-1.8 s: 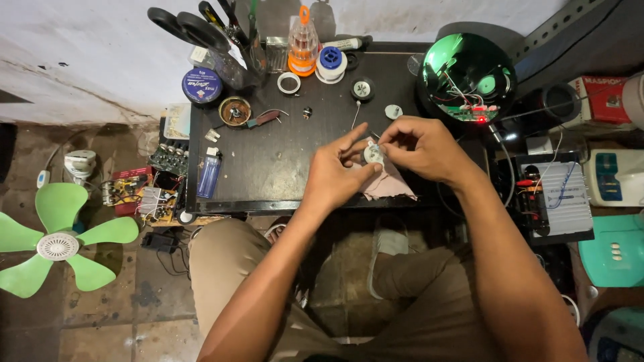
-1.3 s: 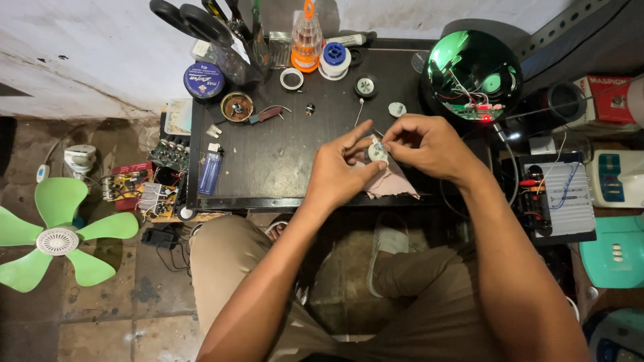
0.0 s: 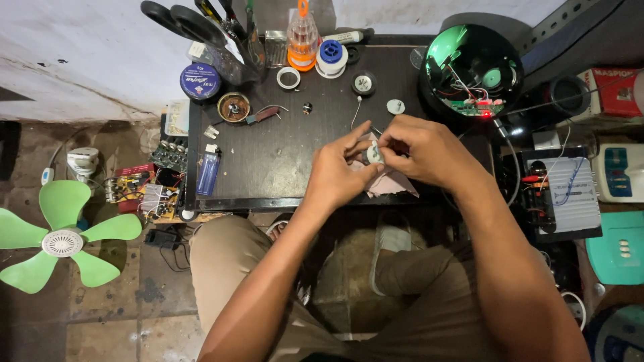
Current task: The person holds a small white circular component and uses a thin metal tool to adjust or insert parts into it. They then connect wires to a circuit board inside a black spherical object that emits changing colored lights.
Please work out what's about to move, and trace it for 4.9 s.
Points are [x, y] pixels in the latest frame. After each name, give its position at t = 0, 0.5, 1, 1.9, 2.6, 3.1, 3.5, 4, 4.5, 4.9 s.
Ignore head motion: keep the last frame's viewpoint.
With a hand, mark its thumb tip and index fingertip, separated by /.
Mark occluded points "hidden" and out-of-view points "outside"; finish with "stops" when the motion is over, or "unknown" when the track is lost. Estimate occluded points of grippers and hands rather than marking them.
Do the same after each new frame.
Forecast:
right hand: [378, 149]/[389, 150] [380, 151]/[387, 151] [377, 146]/[383, 147] [378, 151]/[385, 149] [381, 149]/[386, 149] [385, 144]/[390, 143] [399, 132]/[398, 128] [391, 141]/[388, 126] [381, 146]/[380, 133] [381, 148]/[379, 134]

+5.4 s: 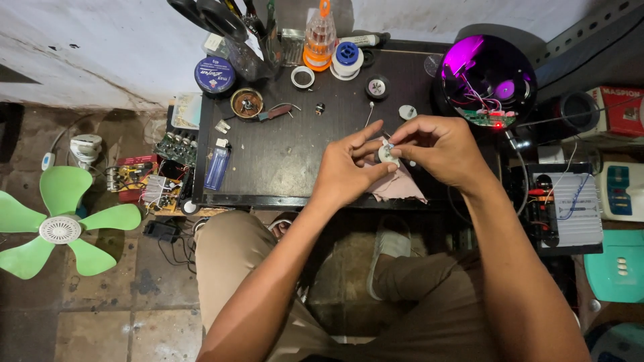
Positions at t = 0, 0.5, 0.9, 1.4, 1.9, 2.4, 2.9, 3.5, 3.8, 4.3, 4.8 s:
cotton swab: [368, 117] [368, 117] [368, 117] [368, 117] [368, 117] [368, 117] [383, 127] hidden hidden hidden [398, 127]
right hand: [391, 153]/[392, 139] [393, 153]/[394, 139] [391, 155]/[393, 143] [389, 155]/[390, 148] [392, 149]/[391, 140] [397, 136]/[394, 130] [403, 162]/[396, 140] [402, 168]/[400, 144] [399, 168]/[401, 145] [398, 167]/[398, 143] [400, 149]/[397, 139]

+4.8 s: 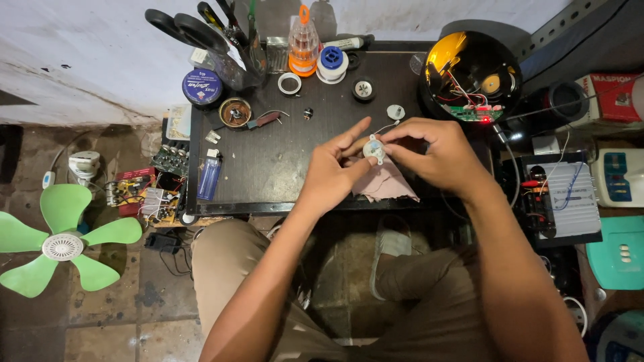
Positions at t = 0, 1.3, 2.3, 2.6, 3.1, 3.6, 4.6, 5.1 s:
cotton swab: [382, 129] [362, 117] stops

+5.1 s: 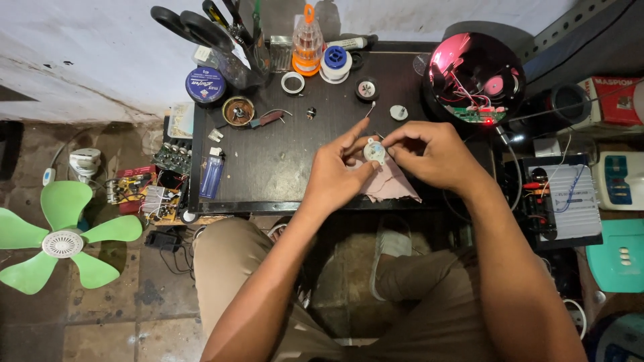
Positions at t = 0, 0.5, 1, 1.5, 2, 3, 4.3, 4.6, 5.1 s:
tiny white gear: hidden [406, 162] [404, 163] [400, 163] [399, 148] [381, 146] [376, 147] [375, 147] hidden
right hand: [393, 151]/[383, 145] [409, 153]/[405, 149] [409, 165]/[407, 159] [405, 163]/[401, 158] [404, 151]/[400, 145] [381, 149]/[381, 143] [375, 147]/[376, 143] [375, 148]/[373, 145] [387, 145]/[376, 144]

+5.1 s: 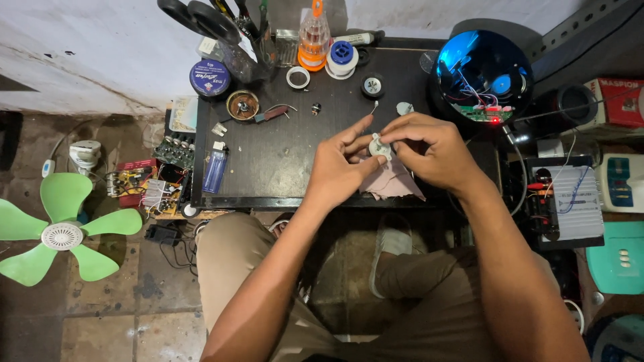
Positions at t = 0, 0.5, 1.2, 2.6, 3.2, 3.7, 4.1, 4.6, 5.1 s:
white round gearbox housing: [379, 149] [383, 148] [382, 143] [396, 135] [408, 130] stops
left hand: [382, 161]/[370, 117] [386, 163]/[375, 116] [388, 161]/[373, 110] [396, 160]/[381, 118] [395, 124]/[399, 97] [398, 135]/[409, 105] [401, 138]/[405, 114] [409, 135]/[410, 111] [407, 144]/[405, 104]
right hand: [393, 142]/[382, 141] [399, 138]/[390, 130] [393, 148]/[392, 124] [393, 139]/[395, 114] [408, 135]/[406, 113] [415, 141]/[411, 112] [415, 143]/[407, 116] [414, 144]/[411, 115] [432, 121]/[410, 111]

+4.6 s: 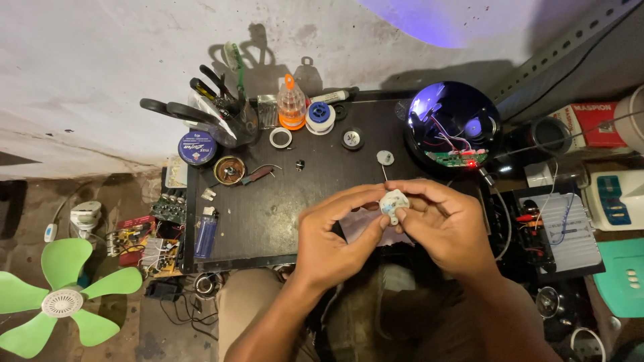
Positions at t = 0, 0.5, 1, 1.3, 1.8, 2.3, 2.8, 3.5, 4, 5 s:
white round gearbox housing: [393, 204] [392, 197] [380, 191] [368, 189] [334, 185] [340, 191] [346, 194] [354, 196] [358, 194] [361, 197]
white round cover disc: [385, 157] [385, 157] [385, 157] [385, 157] [385, 157] [386, 160] [385, 155] [381, 171] [377, 175] [367, 186]
left hand: [388, 213]/[386, 192] [389, 217]/[382, 181] [388, 214]/[373, 177] [378, 205]/[364, 176] [345, 198]/[329, 172] [352, 208]/[337, 177] [353, 211]/[340, 182] [360, 214]/[348, 182] [368, 212]/[357, 180] [371, 213]/[362, 181]
right hand: [397, 213]/[391, 185] [412, 190]/[391, 179] [394, 192]/[381, 177] [390, 191]/[377, 179] [397, 185]/[402, 170] [380, 171]/[394, 157] [383, 165]/[391, 151] [382, 189]/[387, 158] [385, 190]/[390, 167] [371, 196]/[374, 184]

